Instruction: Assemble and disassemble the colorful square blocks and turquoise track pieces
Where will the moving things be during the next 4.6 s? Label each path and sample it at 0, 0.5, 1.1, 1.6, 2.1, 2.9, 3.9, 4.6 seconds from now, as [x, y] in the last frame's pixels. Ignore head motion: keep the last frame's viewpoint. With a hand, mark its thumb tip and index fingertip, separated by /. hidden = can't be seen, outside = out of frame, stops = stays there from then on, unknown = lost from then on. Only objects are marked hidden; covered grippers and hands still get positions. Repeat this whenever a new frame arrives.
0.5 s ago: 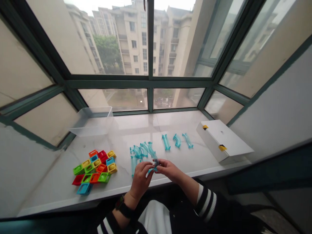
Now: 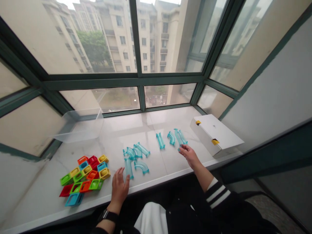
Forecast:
turquoise wavy track piece: [178, 138] [182, 136] [182, 135] [183, 131] [151, 178] [139, 167] [182, 135] [182, 136]
left hand: [128, 175]/[125, 168] [127, 176]/[125, 168] [128, 176]/[126, 169] [128, 175]/[126, 169] [142, 167]/[148, 175] [136, 164]/[142, 159] [126, 175]/[126, 168] [127, 175]/[125, 169]
right hand: [180, 148]/[180, 146] [184, 138]/[187, 137] [183, 139]/[186, 137] [184, 136]/[186, 136] [161, 168]/[153, 165] [148, 178]/[147, 168] [182, 138]/[186, 137] [183, 140]/[186, 138]

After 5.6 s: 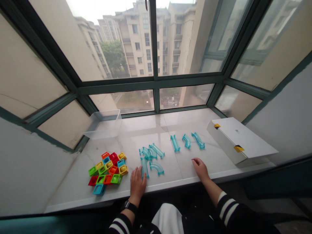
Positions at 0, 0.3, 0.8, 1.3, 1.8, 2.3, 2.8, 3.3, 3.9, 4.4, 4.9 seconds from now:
turquoise straight track piece: [144, 168] [144, 168] [138, 171] [142, 174] [143, 176] [144, 176] [158, 161] [172, 152] [175, 142] stops
left hand: [144, 174]/[142, 166] [143, 174]/[142, 172] [134, 178]/[135, 183] [137, 179]/[138, 183] [137, 182]/[138, 186] [140, 179]/[140, 185] [158, 169]/[157, 172] [175, 162]/[173, 161] [178, 153]/[177, 147] stops
right hand: [193, 160]/[192, 160] [168, 175]/[164, 168] [164, 180]/[160, 171] [167, 178]/[163, 171] [167, 178]/[163, 170] [166, 178]/[162, 171] [164, 174]/[160, 166] [176, 162]/[174, 160] [181, 148]/[178, 145] stops

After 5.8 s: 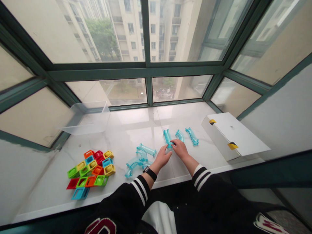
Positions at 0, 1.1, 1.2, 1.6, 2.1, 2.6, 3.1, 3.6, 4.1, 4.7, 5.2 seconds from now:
turquoise curved track piece: [152, 168] [152, 168] [152, 168] [149, 168] [155, 170] [172, 163] [186, 147] [182, 136] stops
left hand: [171, 152]/[169, 144] [145, 157]/[146, 151] [133, 162]/[134, 156] [133, 174]/[131, 166] stops
right hand: [173, 145]/[170, 142] [174, 150]/[172, 146] [173, 156]/[170, 154] [159, 174]/[153, 168] [166, 175]/[161, 174] [180, 170]/[177, 168] [190, 157]/[188, 156] [186, 142]/[184, 141] [185, 142]/[183, 141] [185, 143]/[182, 139] [185, 143]/[182, 138]

